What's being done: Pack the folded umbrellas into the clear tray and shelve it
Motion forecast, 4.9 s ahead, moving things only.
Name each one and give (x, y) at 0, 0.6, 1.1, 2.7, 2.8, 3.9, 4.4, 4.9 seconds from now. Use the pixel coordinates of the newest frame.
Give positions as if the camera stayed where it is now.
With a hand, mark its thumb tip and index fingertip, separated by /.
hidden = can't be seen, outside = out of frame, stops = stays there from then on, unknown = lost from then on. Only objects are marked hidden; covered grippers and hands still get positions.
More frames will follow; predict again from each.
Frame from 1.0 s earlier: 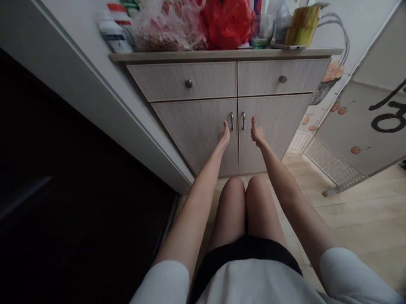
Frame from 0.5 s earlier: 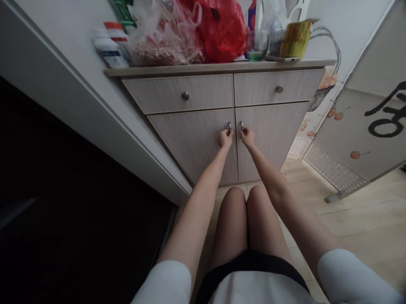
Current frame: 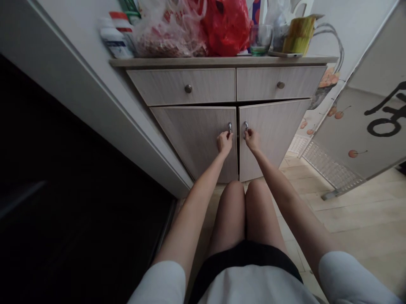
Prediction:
left wooden cabinet door: (203, 142) (197, 151) (189, 157) (132, 167) stops
right wooden cabinet door: (269, 138) (275, 144) (286, 144) (326, 150) stops
clear plastic tray: hidden (246, 127) (246, 127) (246, 127) (246, 127) (251, 121) (255, 138) (247, 171)
left hand: (231, 134)/(232, 137) (218, 155)/(218, 156) (194, 174)/(194, 175) (138, 195)/(136, 189) (173, 171)/(172, 168) (232, 121)/(234, 125) (231, 151)/(232, 151) (222, 189)/(225, 190)
right hand: (244, 131)/(243, 132) (262, 146)/(260, 148) (283, 157)/(280, 158) (380, 169)/(378, 157) (347, 158)/(347, 152) (274, 122)/(272, 123) (285, 149)/(282, 150) (278, 184)/(276, 186)

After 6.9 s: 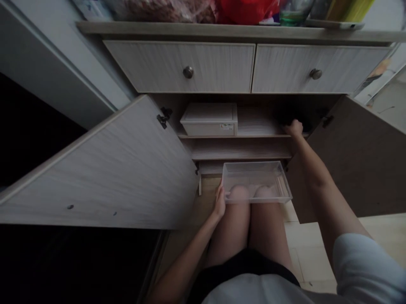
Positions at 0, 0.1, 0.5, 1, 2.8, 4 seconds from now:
black patterned folded umbrella: (289, 118) (286, 119) (275, 143) (254, 175) (255, 172) hidden
navy plaid folded umbrella: hidden hidden hidden hidden (293, 119) (254, 183)
right hand: (286, 127)/(289, 124) (287, 127)/(290, 124) (291, 155)/(287, 146) (272, 180)/(263, 173) (288, 127)/(296, 121) (274, 187)/(268, 179)

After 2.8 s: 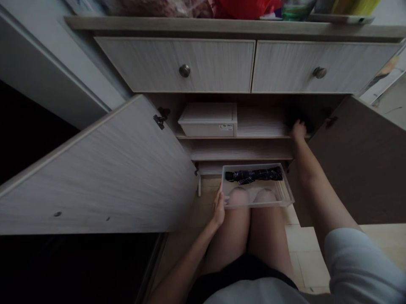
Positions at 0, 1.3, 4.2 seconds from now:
navy plaid folded umbrella: (294, 120) (254, 187) hidden
dark blue folded umbrella: hidden (304, 121) (260, 193)
right hand: (290, 128)/(298, 122) (275, 191)/(268, 183) (286, 195)/(277, 186)

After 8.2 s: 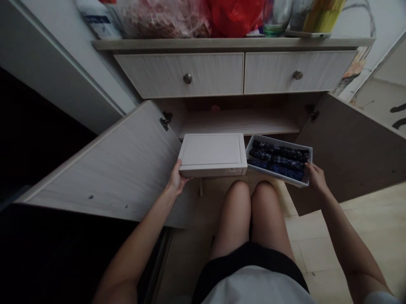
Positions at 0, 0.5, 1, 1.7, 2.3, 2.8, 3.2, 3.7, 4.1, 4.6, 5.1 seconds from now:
white plastic drawer case: (213, 155) (218, 160) (234, 159) (242, 158) (243, 140) (239, 125) (239, 121) (239, 116) (239, 114) stops
left hand: (180, 160)/(187, 161) (182, 163)/(191, 166) (198, 164)/(207, 166) (208, 163)/(216, 166) (225, 151)/(221, 147) (226, 135)/(222, 134) (231, 131)/(220, 121) (239, 130)/(232, 118) (238, 123)/(232, 112) (238, 119)/(232, 109) (237, 119)/(231, 108)
right hand: (303, 163)/(301, 165) (298, 162)/(297, 163) (279, 155)/(277, 158) (273, 147)/(264, 158) (269, 139)/(267, 136) (263, 118)/(260, 122) (257, 122)/(261, 112) (243, 130)/(246, 118) (241, 123)/(245, 113) (240, 120)/(245, 110) (240, 120)/(244, 109)

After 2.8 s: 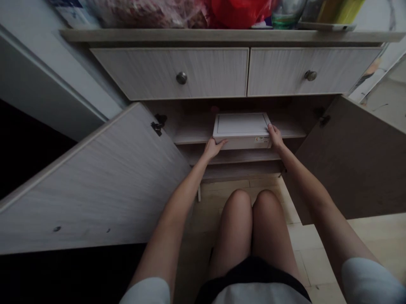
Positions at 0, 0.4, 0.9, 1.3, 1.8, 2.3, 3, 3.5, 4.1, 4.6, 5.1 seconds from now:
left wooden cabinet door: (109, 184) (109, 184) (109, 184) (109, 184) (109, 184) (109, 184) (109, 184) (114, 180) (167, 175) (195, 154) (200, 147)
right wooden cabinet door: (350, 160) (350, 160) (350, 160) (350, 160) (350, 160) (350, 160) (350, 160) (343, 163) (332, 168) (308, 154) (292, 149)
white plastic drawer case: (242, 130) (242, 125) (242, 120) (241, 117) (241, 115) (240, 116) (242, 115) (242, 115) (242, 115) (242, 115) hidden
left hand: (228, 141)/(223, 140) (233, 136)/(221, 125) (241, 135)/(234, 122) (240, 127)/(234, 114) (240, 123)/(234, 111) (239, 122)/(233, 110) (138, 201)/(130, 186) (34, 242)/(49, 217) (154, 212)/(146, 203) (217, 169)/(215, 162) unknown
right hand: (269, 123)/(264, 126) (262, 127)/(266, 116) (246, 135)/(249, 122) (244, 127)/(247, 115) (243, 123)/(247, 112) (242, 123)/(247, 112) unknown

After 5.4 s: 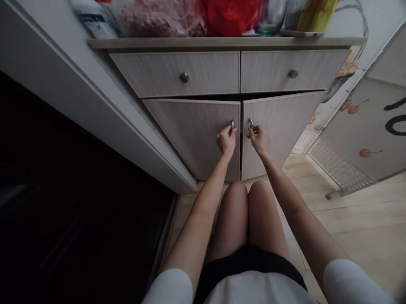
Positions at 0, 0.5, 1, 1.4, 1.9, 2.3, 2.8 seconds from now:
left hand: (235, 129)/(235, 129) (235, 122)/(236, 122) (236, 119)/(236, 119) (237, 120)/(233, 116) (212, 123)/(217, 111) (226, 140)/(227, 129) (237, 123)/(235, 120)

